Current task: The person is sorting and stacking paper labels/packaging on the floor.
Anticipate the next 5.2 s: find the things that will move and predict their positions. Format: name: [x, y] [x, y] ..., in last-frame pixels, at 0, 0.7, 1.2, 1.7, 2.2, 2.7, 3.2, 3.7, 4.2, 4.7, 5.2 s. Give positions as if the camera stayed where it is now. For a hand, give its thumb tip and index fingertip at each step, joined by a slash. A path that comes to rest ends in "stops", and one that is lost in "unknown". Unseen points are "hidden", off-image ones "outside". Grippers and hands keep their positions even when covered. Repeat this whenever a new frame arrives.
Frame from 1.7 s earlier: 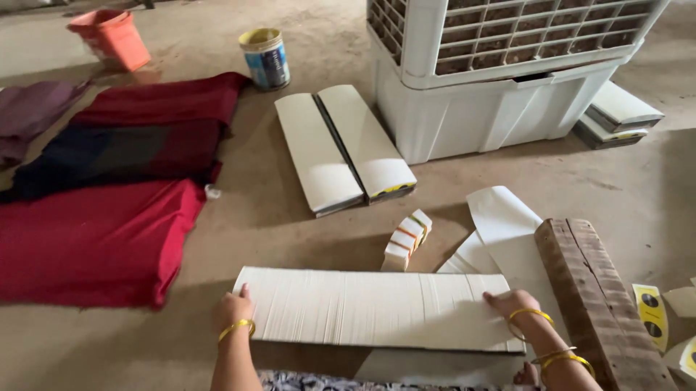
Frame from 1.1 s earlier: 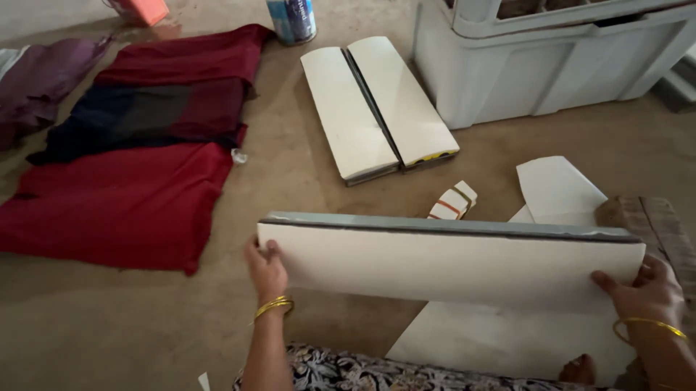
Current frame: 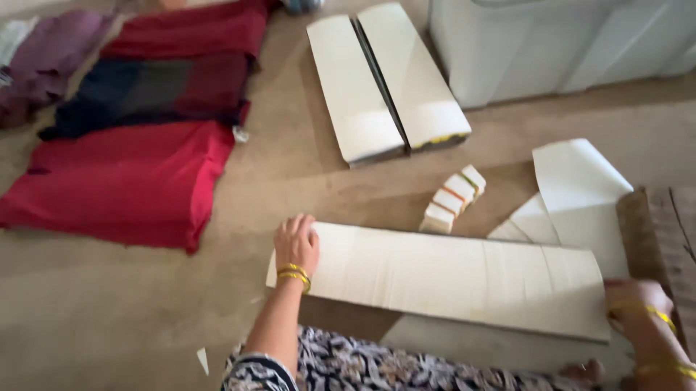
long metal tray packed with paper blanks: [440, 278] [429, 278] [437, 273] [419, 271] [427, 274] [420, 272] [424, 259] stops
left hand: [313, 231]/[310, 222] [357, 234]/[360, 233] [396, 238]/[399, 235] [449, 245]/[433, 220] [487, 256]/[465, 226] [529, 261]/[509, 228] [560, 260]/[536, 228] [564, 279]/[544, 221] [563, 276]/[541, 216] [567, 282]/[551, 230] [572, 279]/[555, 229]
right hand: [590, 293]/[597, 284] [584, 286]/[595, 283] [599, 282]/[602, 276] [575, 284]/[573, 275] [574, 282]/[577, 278] [567, 280]/[565, 276] [556, 285]/[555, 282] [550, 279]/[555, 284] outside outside outside

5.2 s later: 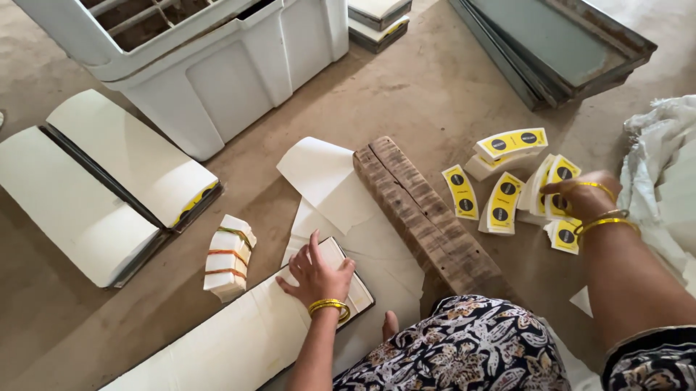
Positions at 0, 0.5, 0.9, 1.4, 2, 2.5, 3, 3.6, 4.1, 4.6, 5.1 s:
thin stack of yellow labels: [559, 185] [526, 270] [499, 354] [491, 361] [363, 212] [351, 236] [359, 238] [356, 240] stops
left hand: [349, 265]/[314, 233] [505, 352]/[486, 288] [464, 353]/[482, 340] [450, 357]/[472, 347] [341, 229]/[302, 202] [349, 221]/[298, 198] [348, 222]/[300, 193] [345, 225]/[292, 195] [345, 233]/[291, 197] stops
right hand: [541, 190]/[561, 196] [502, 294]/[499, 267] [493, 363]/[504, 321] [512, 370]/[504, 344] [356, 200]/[364, 194] [346, 222]/[350, 218] [342, 222]/[351, 222] [341, 225]/[344, 218] [362, 249]/[371, 248] [368, 263]/[374, 248] [370, 266]/[374, 260]

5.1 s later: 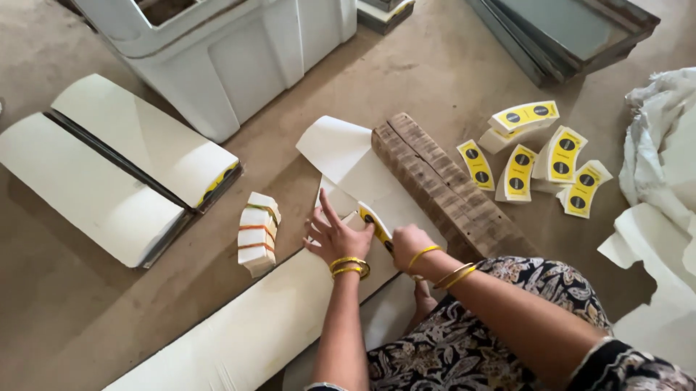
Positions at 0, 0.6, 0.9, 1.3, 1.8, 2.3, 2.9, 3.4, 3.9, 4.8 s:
rubber-banded bundle of red and white labels: [258, 234] [258, 234] [258, 234] [258, 234] [258, 234] [258, 234] [258, 234] [265, 202] [356, 173] [359, 205]
left hand: [373, 225]/[318, 191] [375, 224]/[321, 188] [374, 223]/[322, 192] [376, 218]/[322, 191] [373, 219]/[324, 190] [370, 224]/[322, 188] [367, 224]/[326, 192] [279, 214]/[254, 180] [368, 198]/[357, 157] [361, 231]/[347, 195]
right hand: [400, 257]/[402, 252] [400, 259]/[408, 251] [382, 224]/[386, 223] [369, 218]/[374, 217] [367, 220]/[371, 216] [391, 245]/[396, 239] [392, 247]/[394, 244] [388, 179]/[391, 175] [406, 156]/[410, 152] [446, 138]/[447, 135]

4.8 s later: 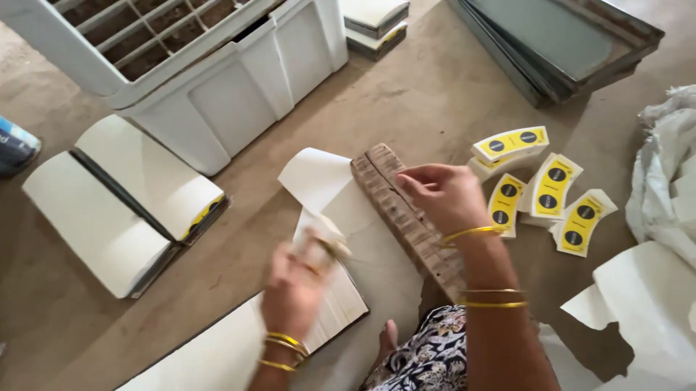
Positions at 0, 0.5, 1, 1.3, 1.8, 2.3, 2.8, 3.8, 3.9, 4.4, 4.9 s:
rubber-banded bundle of red and white labels: [323, 244] [217, 266] stops
thin stack of yellow labels: hidden hidden hidden [578, 176] [431, 299] outside outside outside outside outside outside
few curved yellow labels: hidden hidden hidden hidden hidden hidden hidden hidden hidden outside [449, 271]
left hand: [326, 271]/[310, 234] [285, 301]/[279, 282] unknown
right hand: [405, 177]/[409, 173] [559, 178]/[569, 178] [580, 178]/[592, 180] [559, 189]/[605, 189] [415, 340]/[438, 296] outside outside outside outside outside/[507, 389] [540, 370]/[565, 339]

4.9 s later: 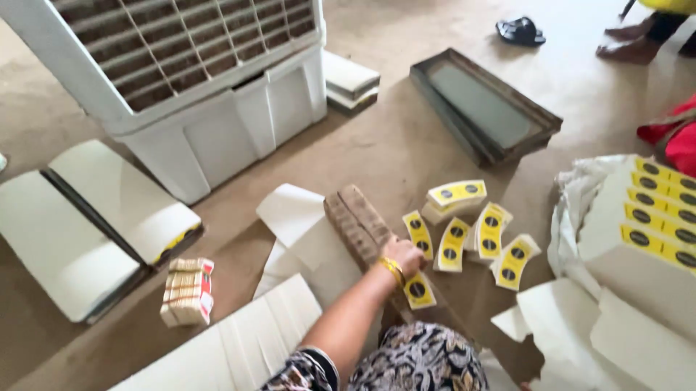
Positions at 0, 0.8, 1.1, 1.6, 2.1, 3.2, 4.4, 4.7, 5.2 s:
thin stack of yellow labels: outside outside outside [405, 389] [326, 269] [322, 277] [324, 290] stops
few curved yellow labels: [413, 282] [412, 255] stops
left hand: [417, 256]/[422, 259] outside outside/[379, 361] [377, 369]/[388, 362] [288, 266]/[268, 236] [312, 254]/[265, 230] [309, 263]/[258, 232] stops
right hand: [489, 368]/[509, 341] outside/[474, 383] outside outside/[425, 372] [319, 250]/[322, 244] [313, 259]/[314, 253] [311, 268]/[317, 266] stops

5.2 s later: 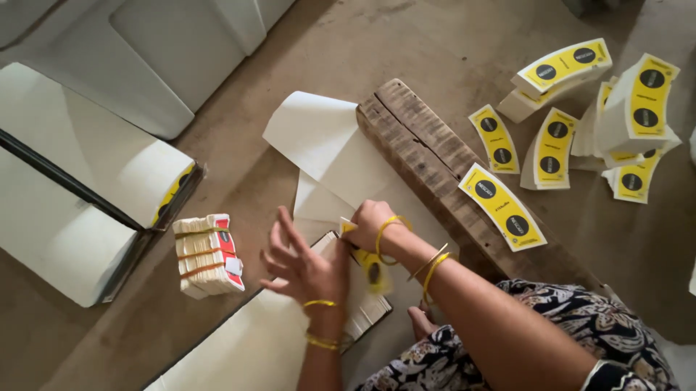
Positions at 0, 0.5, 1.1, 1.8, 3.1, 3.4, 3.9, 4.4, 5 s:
thin stack of yellow labels: [367, 257] [371, 258] [357, 252] [364, 254] [358, 250] [355, 249] [356, 253] [356, 258] [360, 268]
left hand: [349, 234]/[275, 210] [344, 238]/[266, 215] [307, 234]/[270, 220] [349, 250]/[284, 224] [349, 261]/[271, 229] stops
right hand: [347, 235]/[358, 229] [344, 234]/[351, 230] [342, 251]/[356, 240] [341, 235]/[347, 227] [376, 284]/[378, 261] [378, 286]/[377, 256] [382, 287]/[388, 279] [379, 288]/[383, 284] [359, 262]/[366, 260]

